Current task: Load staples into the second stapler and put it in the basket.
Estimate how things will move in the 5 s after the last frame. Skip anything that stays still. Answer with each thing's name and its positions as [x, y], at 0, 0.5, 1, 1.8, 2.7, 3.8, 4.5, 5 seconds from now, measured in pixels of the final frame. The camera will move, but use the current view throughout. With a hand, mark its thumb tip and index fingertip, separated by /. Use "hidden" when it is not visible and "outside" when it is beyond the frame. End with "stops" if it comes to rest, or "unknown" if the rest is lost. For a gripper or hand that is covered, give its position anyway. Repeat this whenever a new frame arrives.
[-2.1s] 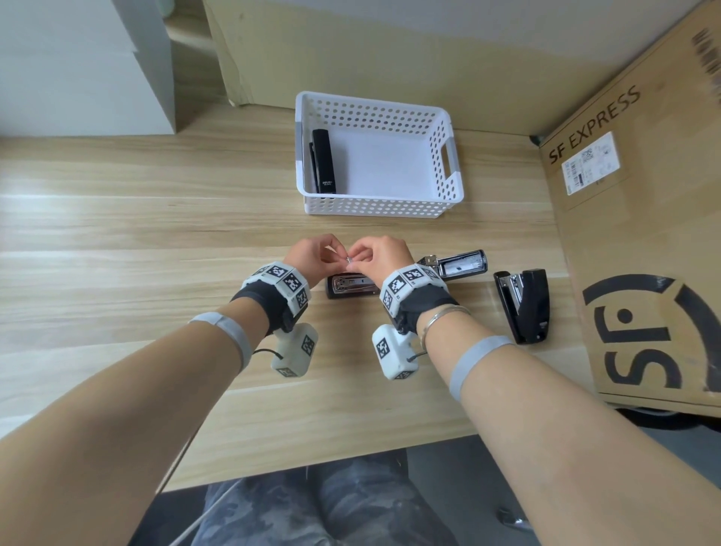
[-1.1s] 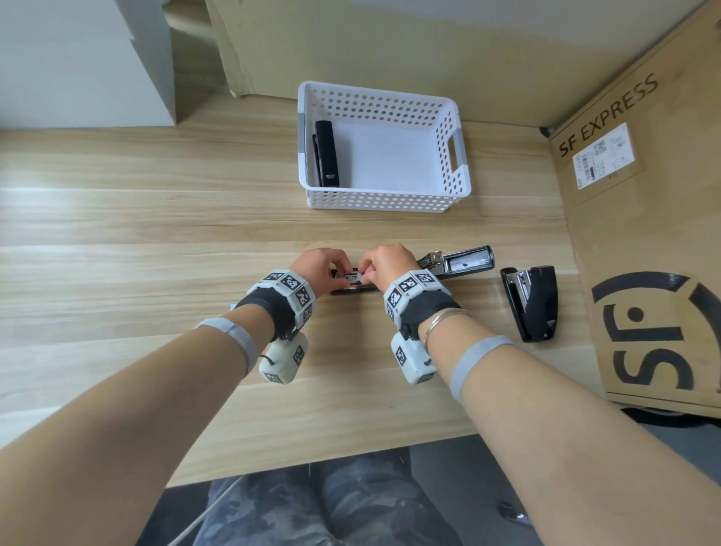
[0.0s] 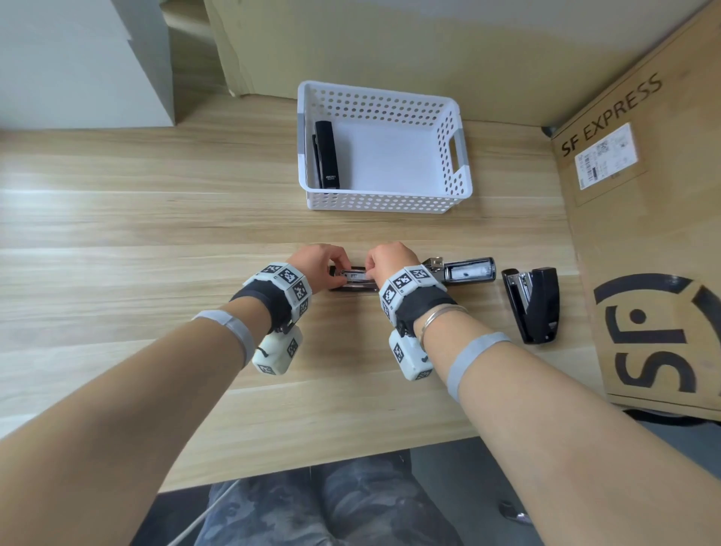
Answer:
left hand: [345, 278]/[346, 269] [255, 285]/[270, 276] [304, 275]/[306, 268] [335, 281]/[339, 264] [330, 271]/[338, 266] [235, 308]/[244, 301] [292, 279]/[298, 276] [344, 259]/[343, 249]
right hand: [371, 269]/[371, 271] [353, 256]/[353, 265] [354, 251]/[350, 262] [362, 270]/[359, 268] [357, 271]/[361, 268] [335, 265]/[333, 271] [344, 268]/[338, 269] [346, 253]/[349, 245]

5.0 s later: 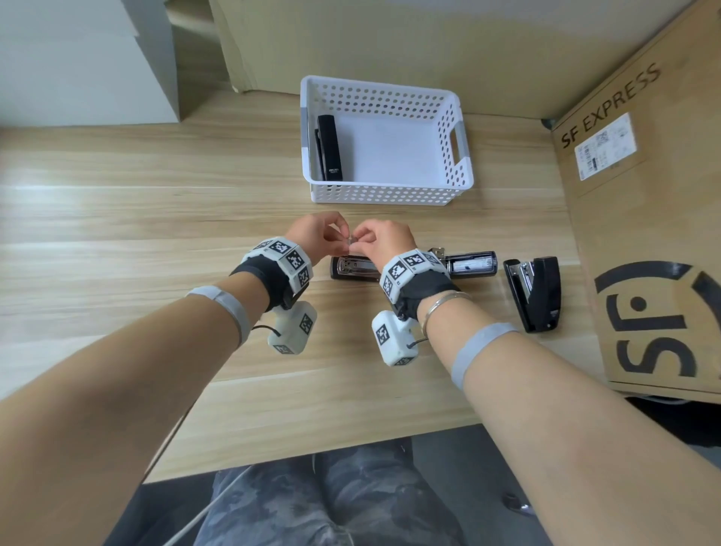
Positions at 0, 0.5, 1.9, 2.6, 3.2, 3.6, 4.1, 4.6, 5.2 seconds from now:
dark gray stapler: [415, 266] [415, 266] [414, 265] [402, 267] [382, 266] [355, 262] [365, 260] [369, 192] [369, 125]
small staple strip: [350, 239] [356, 251] [348, 264] hidden hidden hidden hidden hidden hidden
left hand: [348, 250]/[347, 240] [340, 253]/[343, 245] [325, 264]/[336, 254] [344, 276]/[342, 252] [343, 278]/[342, 253] [340, 276]/[339, 252] [341, 275]/[341, 251] [334, 191]/[348, 170] [306, 131]/[309, 116]
right hand: [350, 244]/[353, 237] [358, 250]/[352, 252] [351, 258]/[347, 261] [453, 241]/[456, 251] [411, 263]/[401, 233] [355, 274]/[348, 249] [387, 280]/[378, 249] [380, 226]/[391, 198] [363, 157]/[382, 144]

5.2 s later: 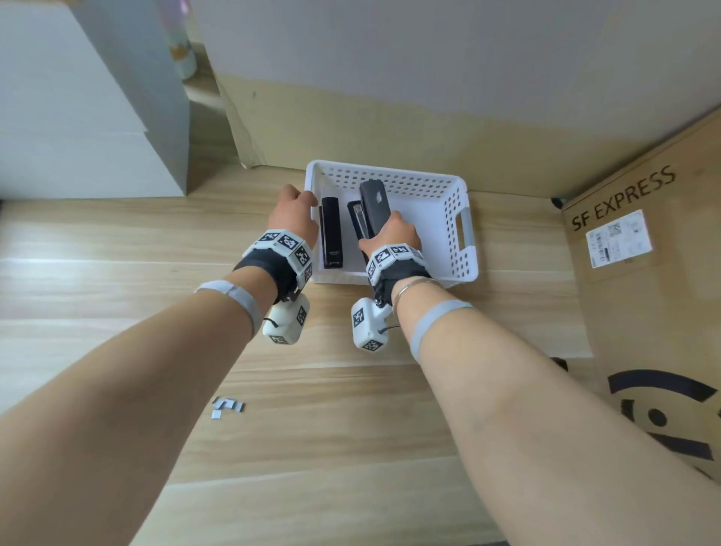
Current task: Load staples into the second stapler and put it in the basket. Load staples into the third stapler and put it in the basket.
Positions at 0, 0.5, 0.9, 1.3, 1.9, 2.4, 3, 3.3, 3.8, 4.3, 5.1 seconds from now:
dark gray stapler: [372, 212] [366, 223] stops
glossy black stapler with sliding tray: [558, 367] [558, 367] [558, 367] [524, 364] [375, 334] [376, 345] [377, 347] [373, 351] [369, 361] [362, 375] [362, 375]
left hand: [307, 217]/[312, 201] [306, 221]/[311, 204] [343, 260]/[357, 250] [370, 327]/[384, 321] [346, 355]/[350, 323] [340, 354]/[337, 342] [341, 353]/[337, 342] [305, 346]/[306, 337] [256, 381]/[268, 359] [255, 394]/[256, 385] [312, 337]/[313, 337]
right hand: [364, 242]/[384, 228] [365, 226]/[387, 228] [476, 295]/[484, 283] [545, 384]/[558, 351] [394, 345]/[371, 331] [418, 340]/[413, 334] [415, 357]/[419, 350] [415, 357]/[390, 333] [384, 367]/[366, 351] [339, 359]/[341, 337] [312, 345]/[319, 338]

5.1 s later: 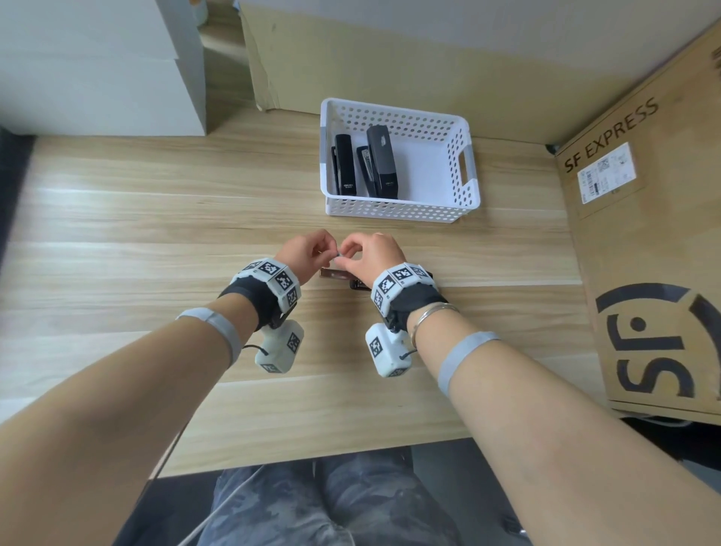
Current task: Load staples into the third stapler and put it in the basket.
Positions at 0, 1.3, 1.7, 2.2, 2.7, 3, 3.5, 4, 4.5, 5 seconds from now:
small staple strip: [338, 253] [330, 274] [344, 274] hidden hidden hidden hidden hidden hidden hidden
small staple strip: hidden hidden hidden hidden hidden [332, 261] [337, 266] [331, 273] [339, 274] hidden
left hand: [333, 254]/[335, 253] [320, 273]/[324, 267] [312, 273]/[318, 266] [260, 316]/[270, 304] [308, 280]/[312, 264] [325, 263]/[328, 248] [323, 262]/[325, 253] [315, 275]/[320, 269] [315, 274]/[319, 268] [251, 325]/[266, 302]
right hand: [335, 258]/[340, 253] [335, 265]/[337, 270] [356, 270]/[351, 264] [349, 257]/[341, 266] [338, 263]/[330, 260] [328, 270]/[331, 258] [336, 263]/[331, 259] [339, 273]/[337, 272] [354, 271]/[344, 268] [345, 266]/[329, 264]

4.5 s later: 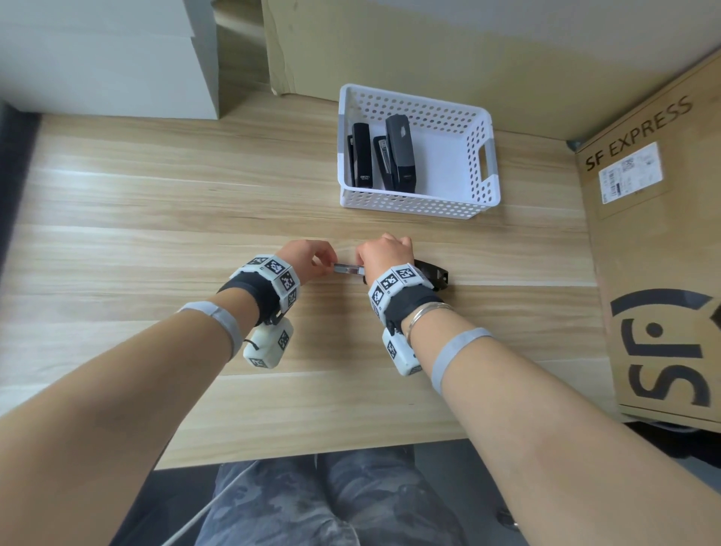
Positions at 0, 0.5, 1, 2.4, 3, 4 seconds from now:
left hand: [330, 268]/[333, 262] [263, 318]/[278, 295] [284, 284]/[295, 283] [319, 270]/[335, 261] [292, 278]/[310, 273] [311, 277]/[314, 253]
right hand: [369, 267]/[359, 262] [360, 260]/[344, 258] [362, 261]/[348, 264] [356, 271]/[352, 269] [373, 264]/[359, 264] [337, 255]/[336, 266]

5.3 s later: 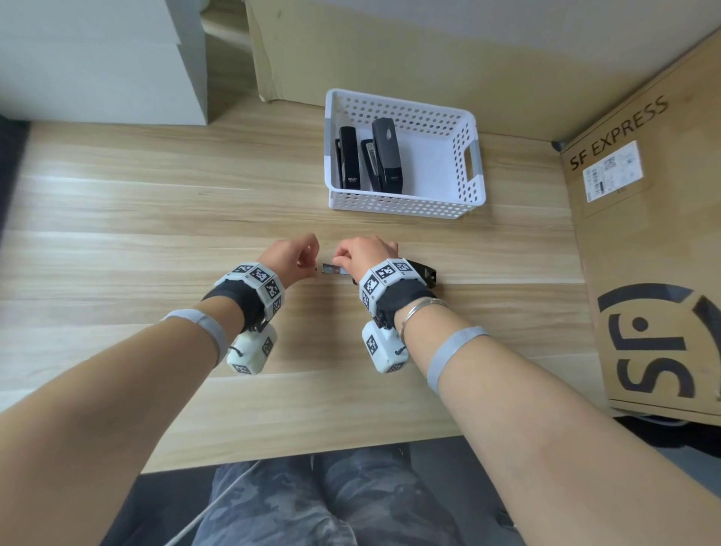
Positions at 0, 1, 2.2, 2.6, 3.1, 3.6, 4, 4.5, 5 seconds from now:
glossy black stapler with sliding tray: [399, 274] [399, 274] [395, 272] [388, 272] [395, 272] [396, 272] [398, 272] [422, 203] [430, 141]
left hand: [314, 276]/[314, 260] [319, 271]/[319, 254] [313, 267]/[318, 263] [312, 261]/[322, 258] [349, 267]/[352, 262] [368, 268]/[370, 256] [368, 267]/[372, 253] [387, 179]/[391, 181] [330, 131]/[338, 115]
right hand: [336, 255]/[334, 261] [336, 265]/[332, 262] [345, 265]/[340, 266] [409, 234]/[409, 256] [415, 292]/[412, 273] [415, 289]/[412, 280] [416, 286]/[415, 271] [426, 223]/[436, 212] [430, 157]/[438, 157]

